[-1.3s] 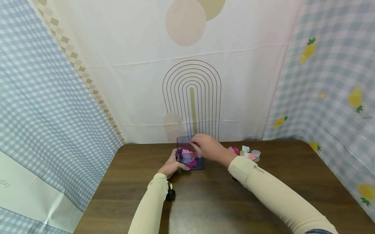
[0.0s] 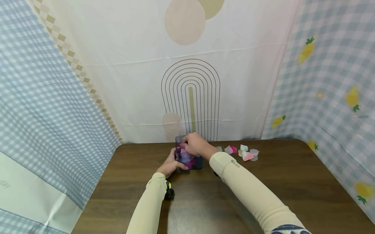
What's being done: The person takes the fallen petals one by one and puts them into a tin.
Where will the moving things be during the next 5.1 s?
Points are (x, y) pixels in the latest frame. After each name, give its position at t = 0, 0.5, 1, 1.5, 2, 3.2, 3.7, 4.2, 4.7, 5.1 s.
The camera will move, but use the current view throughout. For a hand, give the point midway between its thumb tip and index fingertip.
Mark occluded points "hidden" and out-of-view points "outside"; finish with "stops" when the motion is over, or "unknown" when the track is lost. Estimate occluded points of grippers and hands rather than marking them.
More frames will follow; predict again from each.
coral pink petal: (219, 158) (219, 158) (219, 158) (219, 158) (219, 158) (212, 149) (200, 137) (194, 139) (186, 143) (187, 145)
right hand: (184, 146) (183, 145) (193, 138) (224, 157) (219, 162) (214, 150) (200, 138) (195, 139) (185, 143) (186, 144)

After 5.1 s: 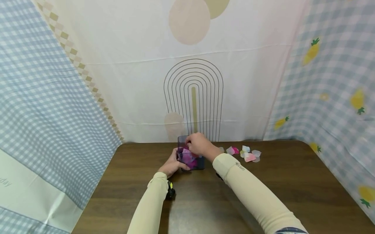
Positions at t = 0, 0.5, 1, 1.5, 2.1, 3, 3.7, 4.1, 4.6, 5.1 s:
translucent white petal: (221, 150) (221, 150) (221, 150) (221, 150) (221, 150) hidden (218, 145) (216, 135) (208, 140) (192, 143)
right hand: (188, 144) (186, 144) (186, 142) (209, 137) (230, 150) (220, 154) (220, 152) (217, 139) (209, 140) (193, 144)

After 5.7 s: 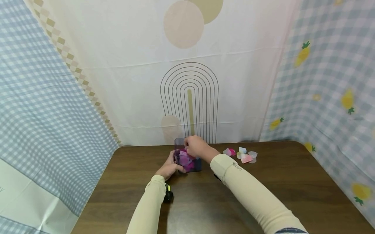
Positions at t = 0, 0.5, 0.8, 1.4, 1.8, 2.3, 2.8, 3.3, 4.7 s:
pale lilac-white petal: (227, 152) (227, 152) (227, 152) (227, 152) (227, 152) (227, 152) (227, 152) (225, 152) (191, 143)
right hand: (187, 148) (187, 149) (187, 148) (187, 142) (222, 136) (244, 148) (229, 155) (226, 154) (192, 143)

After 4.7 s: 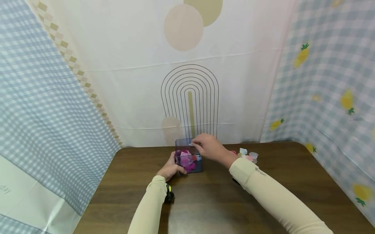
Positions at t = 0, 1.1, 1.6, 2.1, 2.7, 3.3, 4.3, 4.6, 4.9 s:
pale lilac-white petal: (192, 144) (183, 149) (183, 153) stops
right hand: (193, 144) (183, 149) (183, 148) (183, 145) (233, 141) (235, 154) stops

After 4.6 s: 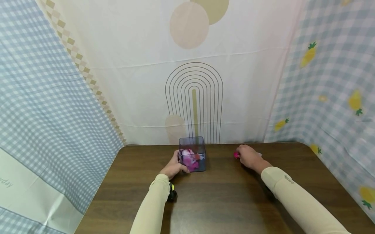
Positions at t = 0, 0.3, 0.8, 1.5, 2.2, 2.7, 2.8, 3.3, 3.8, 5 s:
magenta petal: (237, 155) (237, 154) (236, 153) (214, 144) (195, 145) (189, 149) (189, 150) stops
right hand: (240, 156) (241, 155) (241, 153) (217, 143) (197, 145) (190, 148) (190, 148) (191, 148) (190, 147) (241, 152)

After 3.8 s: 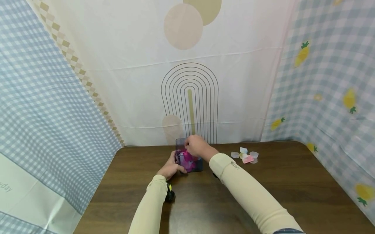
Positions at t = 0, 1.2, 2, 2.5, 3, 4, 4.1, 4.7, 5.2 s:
translucent white petal: (235, 155) (235, 155) (230, 152) (227, 150) (203, 140) (188, 144) (187, 144) (186, 147) (187, 151)
right hand: (186, 147) (238, 151) (234, 155) (227, 151) (204, 141) (188, 144) stops

